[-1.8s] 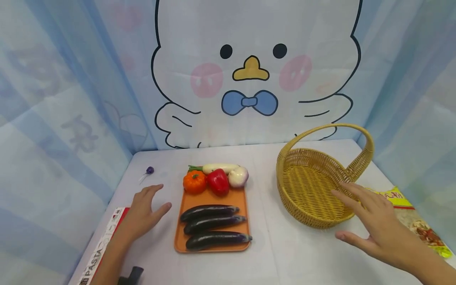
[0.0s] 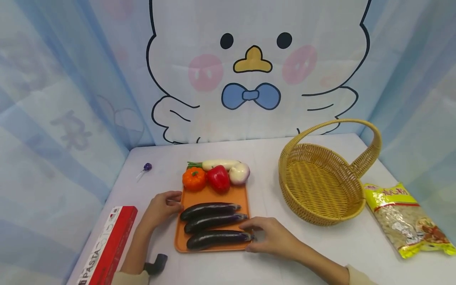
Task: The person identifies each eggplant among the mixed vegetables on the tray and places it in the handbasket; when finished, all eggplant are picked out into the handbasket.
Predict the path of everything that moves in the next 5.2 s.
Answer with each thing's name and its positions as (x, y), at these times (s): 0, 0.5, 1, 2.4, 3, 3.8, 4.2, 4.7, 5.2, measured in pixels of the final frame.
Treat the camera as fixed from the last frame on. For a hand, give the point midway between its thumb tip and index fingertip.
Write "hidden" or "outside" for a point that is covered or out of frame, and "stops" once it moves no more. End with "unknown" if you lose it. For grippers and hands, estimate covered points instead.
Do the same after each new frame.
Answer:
long dark purple eggplant: (217, 237) (217, 237) (217, 237) (230, 230) (258, 215) (309, 175) (319, 166) (323, 163) (317, 167)
right hand: (243, 236) (240, 237) (239, 236) (251, 225) (282, 206) (334, 165) (343, 159) (346, 158) (337, 157)

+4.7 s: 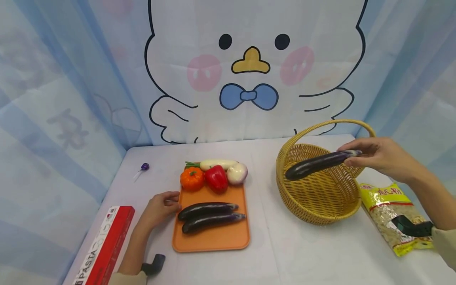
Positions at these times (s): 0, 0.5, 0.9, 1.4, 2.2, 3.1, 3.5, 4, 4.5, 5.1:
long dark purple eggplant: (320, 163) (314, 167) (311, 164) (309, 169) (302, 173) (297, 173) stops
right hand: (343, 157) (334, 157) (328, 153) (322, 156) (310, 159) (303, 158) (300, 157) stops

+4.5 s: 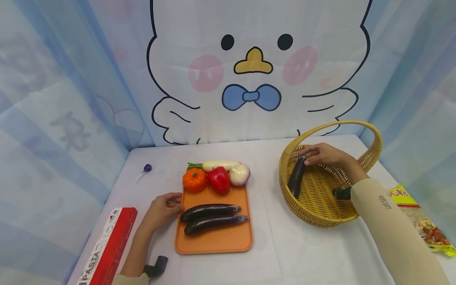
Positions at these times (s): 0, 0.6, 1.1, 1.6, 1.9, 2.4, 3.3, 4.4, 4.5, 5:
right hand: (301, 158) (302, 159) (303, 159) (305, 157) (304, 156) (307, 175) (250, 213) (237, 220) stops

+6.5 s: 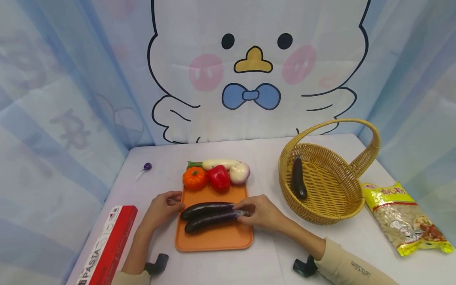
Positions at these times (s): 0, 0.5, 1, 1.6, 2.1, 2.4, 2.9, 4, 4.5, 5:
long dark purple eggplant: (215, 219) (216, 219) (220, 222) (230, 232) (249, 225) (265, 219) (287, 204) (309, 177) (313, 172) (315, 166)
right hand: (237, 214) (238, 212) (242, 211) (253, 214) (272, 204) (287, 196) (307, 182) (326, 158) (331, 154) (331, 152)

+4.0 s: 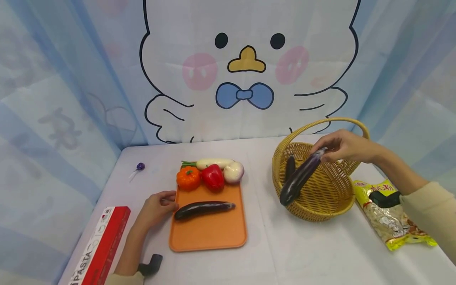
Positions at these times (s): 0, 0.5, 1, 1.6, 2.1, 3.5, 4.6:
long dark purple eggplant: (302, 175) (306, 170) (307, 165) (305, 163) (303, 163) (295, 161) (291, 161)
right hand: (318, 157) (323, 152) (323, 150) (321, 148) (320, 149) (306, 146) (299, 143)

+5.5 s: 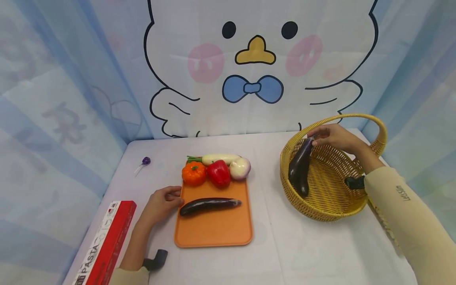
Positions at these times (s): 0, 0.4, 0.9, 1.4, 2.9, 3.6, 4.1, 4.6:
right hand: (310, 140) (311, 139) (311, 138) (312, 137) (258, 193) (230, 200) stops

